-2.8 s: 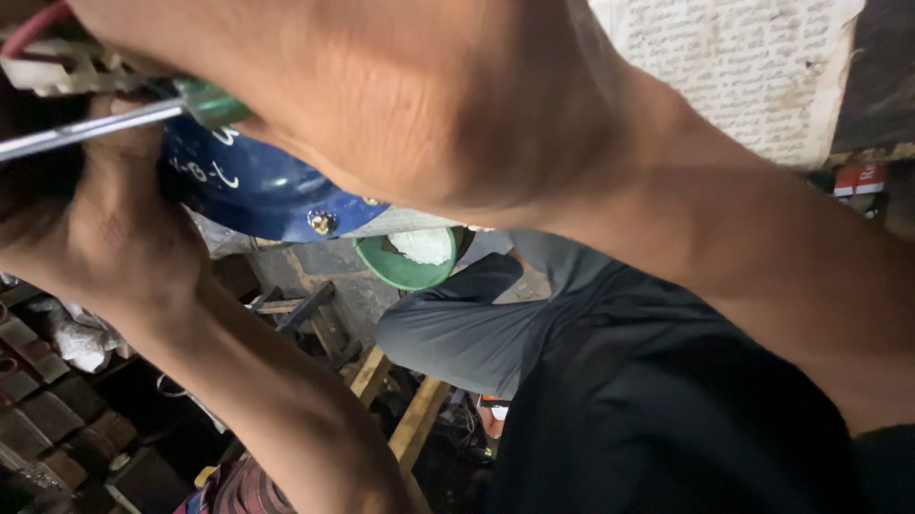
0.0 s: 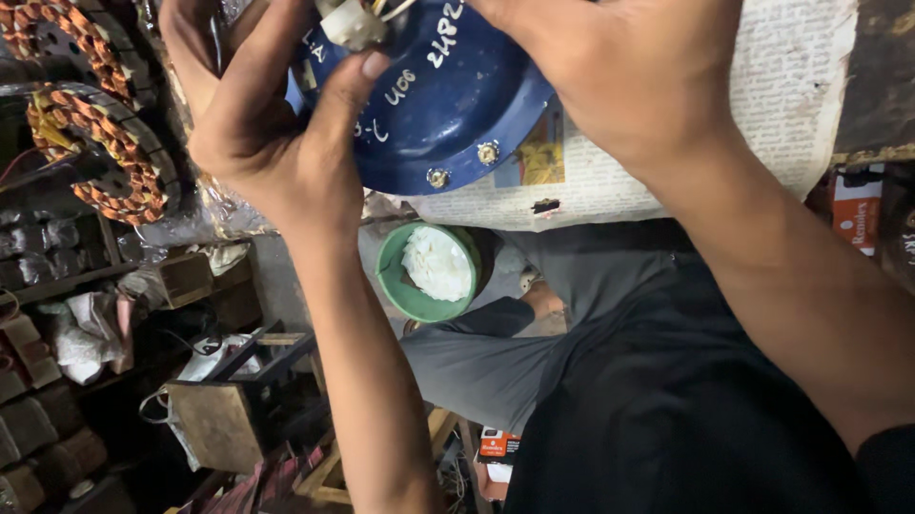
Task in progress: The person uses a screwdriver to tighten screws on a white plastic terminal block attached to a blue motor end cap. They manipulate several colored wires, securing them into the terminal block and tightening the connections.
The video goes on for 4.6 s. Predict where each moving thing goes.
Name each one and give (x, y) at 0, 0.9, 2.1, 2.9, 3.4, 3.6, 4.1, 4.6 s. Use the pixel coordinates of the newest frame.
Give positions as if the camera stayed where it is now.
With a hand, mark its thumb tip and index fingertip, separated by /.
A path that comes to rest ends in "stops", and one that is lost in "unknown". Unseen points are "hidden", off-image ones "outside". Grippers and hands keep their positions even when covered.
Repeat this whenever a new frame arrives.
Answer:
small green-handled screwdriver: hidden (512, 77) (502, 66) (496, 49) (501, 46) (505, 35) (507, 6) (483, 20)
blue fan motor with white terminal block and wires: (415, 71) (407, 65) (408, 66) (410, 59) (414, 41) (419, 40) (397, 12) (380, 17)
left hand: (384, 54)/outside (381, 39)/(303, 2) (385, 35)/(297, 2) (373, 29)/outside (379, 22)/outside (380, 17)/outside (381, 12)/outside (365, 10)/outside

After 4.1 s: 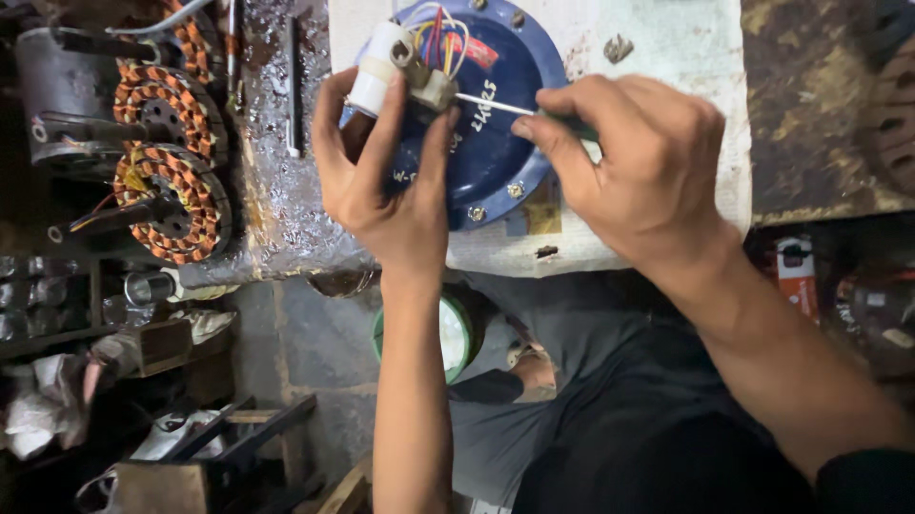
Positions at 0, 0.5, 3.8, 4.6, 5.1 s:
blue fan motor with white terminal block and wires: (457, 114) (447, 118) (424, 167) (397, 118) (402, 114)
left hand: (442, 113)/(396, 79) (434, 112)/(387, 70) (456, 108)/(397, 57) (335, 133)/(224, 72) (400, 179)/(335, 158)
right hand: (523, 128)/(552, 110) (504, 130)/(534, 111) unknown

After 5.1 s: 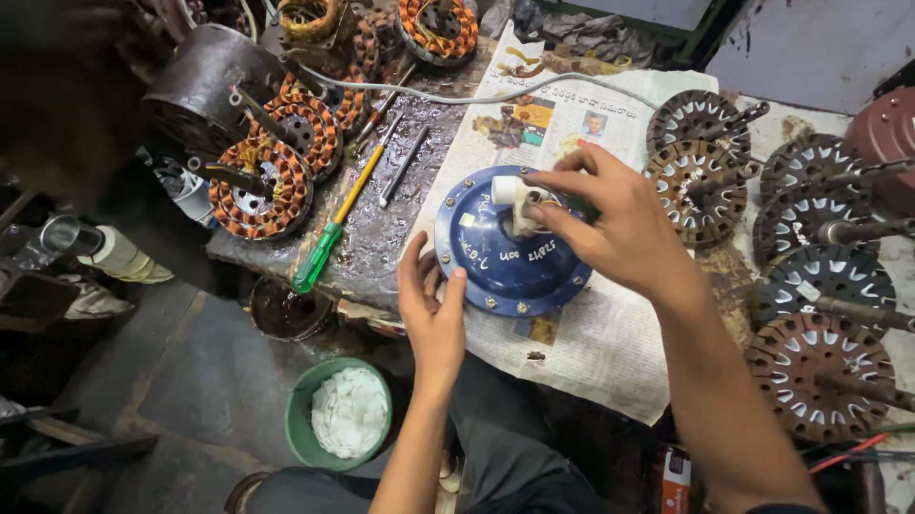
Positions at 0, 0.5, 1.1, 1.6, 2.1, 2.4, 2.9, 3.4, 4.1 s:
right hand: (541, 217)/(539, 183) (545, 232)/(550, 201) (550, 242)/(547, 226) (572, 223)/(578, 210) (567, 215)/(578, 188) (571, 218)/(588, 186) (566, 219)/(578, 181) (555, 229)/(556, 224) (562, 221)/(561, 216)

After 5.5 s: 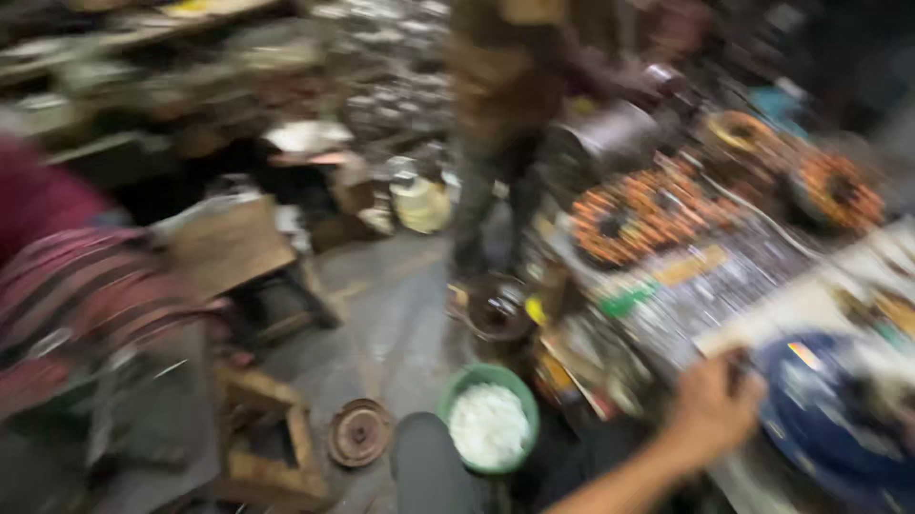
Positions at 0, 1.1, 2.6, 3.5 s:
blue fan motor with white terminal block and wires: (844, 421) (842, 424) (874, 425) (808, 415)
green plastic tub with white contents: (488, 418) (488, 418) (464, 372) (463, 367)
left hand: (759, 386)/(744, 358) (747, 373)/(743, 354) (442, 390)/(427, 390) (506, 432)/(499, 415)
right hand: (710, 360)/(714, 351) (737, 351)/(739, 340) (894, 454)/(902, 444) outside

